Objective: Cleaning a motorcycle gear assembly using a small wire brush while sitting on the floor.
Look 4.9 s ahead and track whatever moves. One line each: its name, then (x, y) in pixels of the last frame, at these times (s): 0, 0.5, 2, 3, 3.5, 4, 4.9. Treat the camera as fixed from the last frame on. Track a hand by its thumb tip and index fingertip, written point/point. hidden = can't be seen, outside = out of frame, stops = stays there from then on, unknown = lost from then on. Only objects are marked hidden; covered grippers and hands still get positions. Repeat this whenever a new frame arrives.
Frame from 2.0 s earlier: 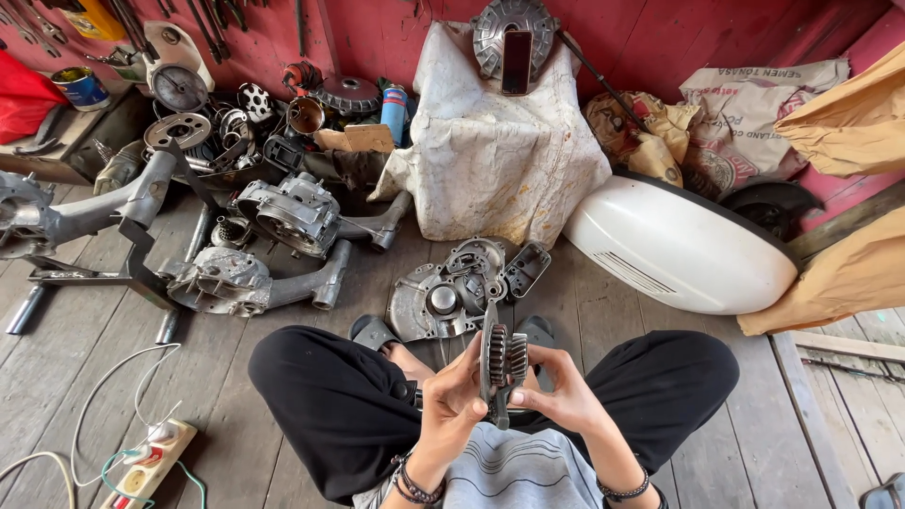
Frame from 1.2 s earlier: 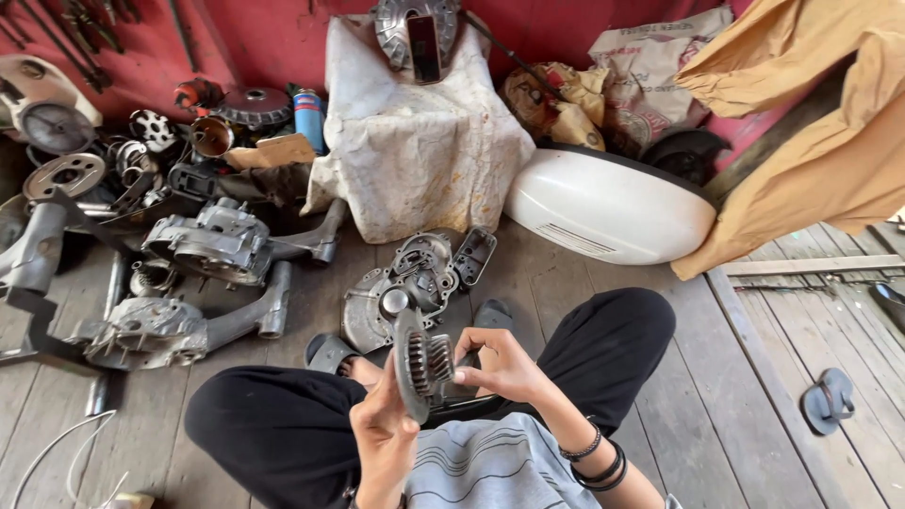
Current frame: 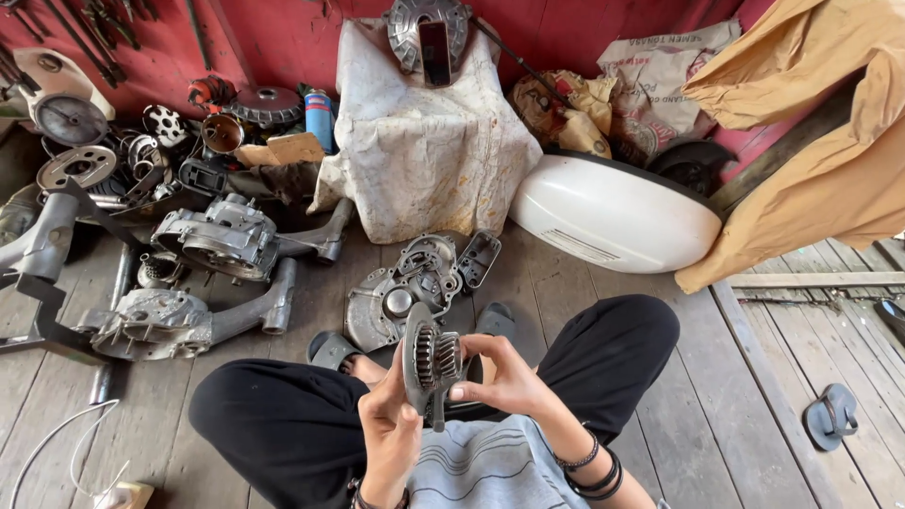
metal gear assembly with disc: (427, 358) (428, 358) (460, 367) (416, 305) (387, 147) (372, 177) (383, 176)
small black wire brush: (445, 393) (505, 333) (495, 340) (508, 290) (454, 190) (409, 209) (426, 203)
left hand: (408, 409)/(406, 341) (381, 389)/(409, 352) (424, 389)/(456, 346) (351, 306)/(394, 285) (338, 152)/(369, 130) (341, 182)/(365, 171) (345, 172)/(382, 168)
right hand: (450, 395)/(452, 372) (483, 333)/(498, 323) (482, 359)/(504, 332) (499, 294)/(506, 292) (437, 191)/(446, 193) (403, 209)/(420, 203) (416, 212)/(434, 197)

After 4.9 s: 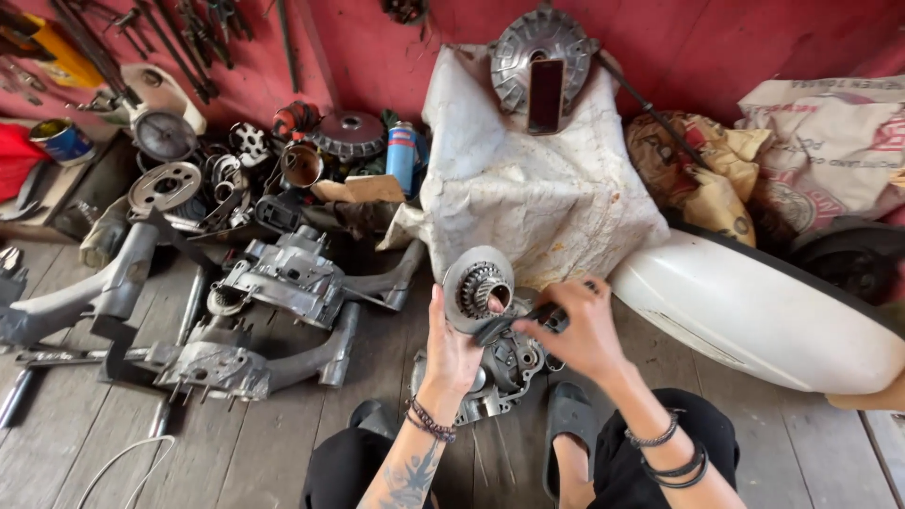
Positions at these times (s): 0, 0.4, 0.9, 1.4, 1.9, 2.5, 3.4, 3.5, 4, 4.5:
metal gear assembly with disc: (479, 288) (496, 298) (495, 300) (489, 297) (488, 295) (494, 291) (489, 300) stops
small black wire brush: (526, 317) (542, 320) (561, 313) (564, 311) (591, 303) (564, 311) (558, 313) (546, 321) (561, 312) (570, 305)
left hand: (433, 281)/(479, 277) (437, 276)/(499, 289) (445, 279)/(496, 287) (447, 275)/(492, 278) (435, 284)/(479, 286) (445, 279)/(498, 282) (443, 291)/(482, 296) (445, 291)/(485, 299) (449, 283)/(485, 284) (450, 285)/(485, 286)
right hand: (512, 329)/(537, 310) (524, 331)/(552, 313) (535, 325)/(562, 310) (537, 323)/(567, 309) (567, 314)/(594, 304) (537, 322)/(568, 309) (536, 321)/(566, 309) (522, 332)/(554, 320) (534, 325)/(566, 312) (544, 315)/(577, 305)

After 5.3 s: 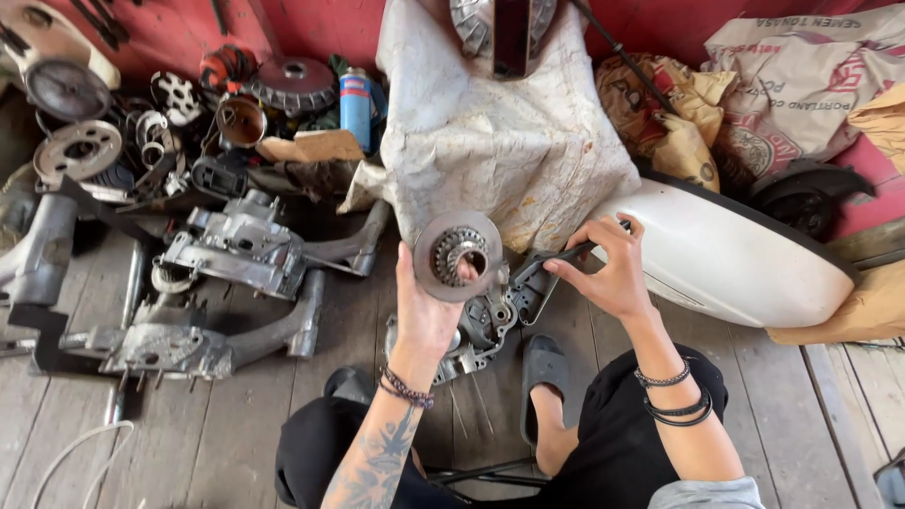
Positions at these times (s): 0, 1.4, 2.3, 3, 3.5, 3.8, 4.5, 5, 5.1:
metal gear assembly with disc: (458, 254) (478, 267) (475, 265) (477, 263) (473, 260) (473, 259) (466, 256) stops
small black wire brush: (568, 254) (583, 249) (546, 271) (550, 266) (541, 270) (543, 269) (546, 269) (575, 249) (583, 245)
left hand: (394, 235)/(443, 235) (420, 249)/(467, 257) (426, 247)/(476, 246) (423, 248)/(475, 248) (420, 250)/(472, 245) (420, 248)/(468, 241) (411, 248)/(454, 239) (402, 252)/(446, 247) (393, 247)/(446, 238)
right hand: (541, 265)/(570, 253) (544, 258)/(581, 253) (509, 285)/(548, 270) (514, 284)/(550, 265) (507, 287)/(546, 269) (512, 288)/(549, 268) (509, 287)/(546, 269) (541, 256)/(575, 252) (552, 248)/(581, 246)

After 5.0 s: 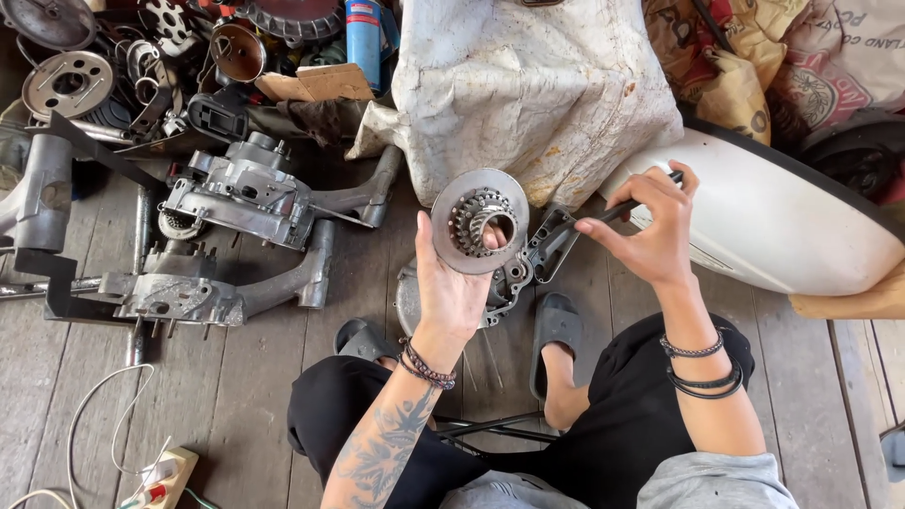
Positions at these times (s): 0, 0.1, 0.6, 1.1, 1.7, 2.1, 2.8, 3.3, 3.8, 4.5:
metal gear assembly with disc: (479, 221) (483, 218) (477, 225) (479, 228) (491, 234) (494, 238) (519, 237) (517, 245) (534, 248) (500, 267)
small black wire brush: (611, 213) (619, 208) (562, 223) (572, 198) (552, 228) (552, 218) (553, 218) (600, 167) (585, 212) (549, 215)
left hand: (417, 212)/(466, 208) (408, 207)/(466, 198) (412, 206)/(463, 189) (415, 206)/(463, 204) (440, 209)/(481, 211) (450, 218)/(491, 215) (485, 225)/(506, 208) (480, 203)/(518, 208) (507, 220)/(528, 207) (473, 222)/(518, 222)
right hand: (572, 221)/(610, 217) (585, 212)/(616, 210) (540, 232)/(535, 258) (573, 207)/(585, 231) (559, 225)/(564, 252) (556, 223)/(564, 250) (563, 225)/(564, 224) (611, 173)/(617, 175) (561, 211)/(580, 220) (526, 230)/(544, 217)

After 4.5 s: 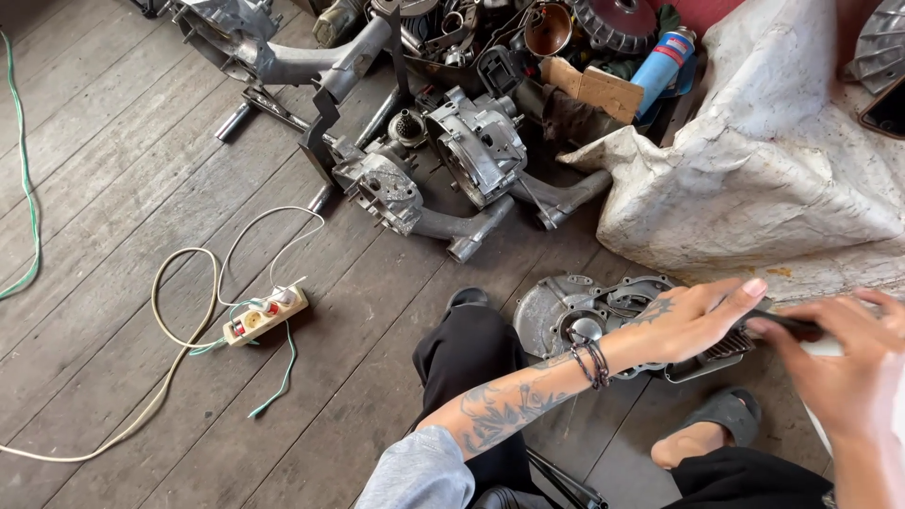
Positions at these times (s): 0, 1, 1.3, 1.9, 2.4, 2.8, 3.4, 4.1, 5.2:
metal gear assembly with disc: (730, 336) (733, 337) (732, 337) (732, 337) (736, 339) (738, 342) (730, 303) (727, 296) (672, 277)
small black wire brush: (786, 324) (786, 321) (786, 322) (790, 319) (801, 317) (794, 321) (825, 325) (750, 328) (687, 336)
left hand: (761, 283)/(763, 309) (756, 278)/(759, 292) (755, 278)/(746, 324) (756, 281)/(762, 305) (761, 283)/(765, 294) (765, 284)/(755, 325) (742, 256)/(734, 257) (725, 251)/(731, 260) (645, 224)/(692, 224)
right hand: (749, 321)/(776, 322) (755, 316)/(788, 320) (747, 322)/(777, 322) (754, 325)/(784, 316) (764, 318)/(790, 313) (761, 323)/(787, 315) (809, 316)/(823, 330) (719, 332)/(759, 285) (693, 346)/(696, 334)

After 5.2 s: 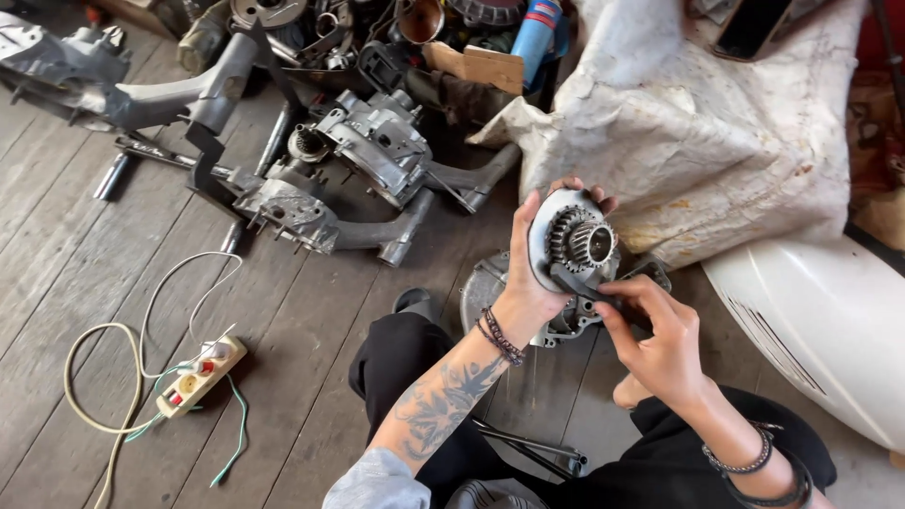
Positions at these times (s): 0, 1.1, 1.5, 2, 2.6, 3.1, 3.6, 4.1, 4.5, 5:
metal gear assembly with disc: (571, 240) (575, 248) (590, 255) (584, 251) (583, 250) (567, 241) (575, 247) (563, 243) (567, 245) (579, 257)
small black wire brush: (594, 294) (658, 296) (686, 280) (666, 284) (638, 326) (625, 334) (624, 319) (622, 310) (620, 314) (658, 300)
left hand: (535, 195)/(577, 186) (530, 196)/(613, 171) (529, 193)/(638, 164) (517, 193)/(633, 161) (551, 235)/(620, 160) (537, 218)/(590, 154) (544, 217)/(603, 164) (533, 210)/(583, 165) (537, 211)/(590, 168) (547, 219)/(607, 181)
right hand: (601, 302)/(600, 290) (658, 303)/(660, 293) (694, 284)/(696, 277) (666, 293)/(674, 273) (627, 312)/(633, 279) (618, 332)/(612, 302) (622, 321)/(617, 301) (642, 326)/(623, 303) (638, 323)/(625, 304) (675, 311)/(632, 328)

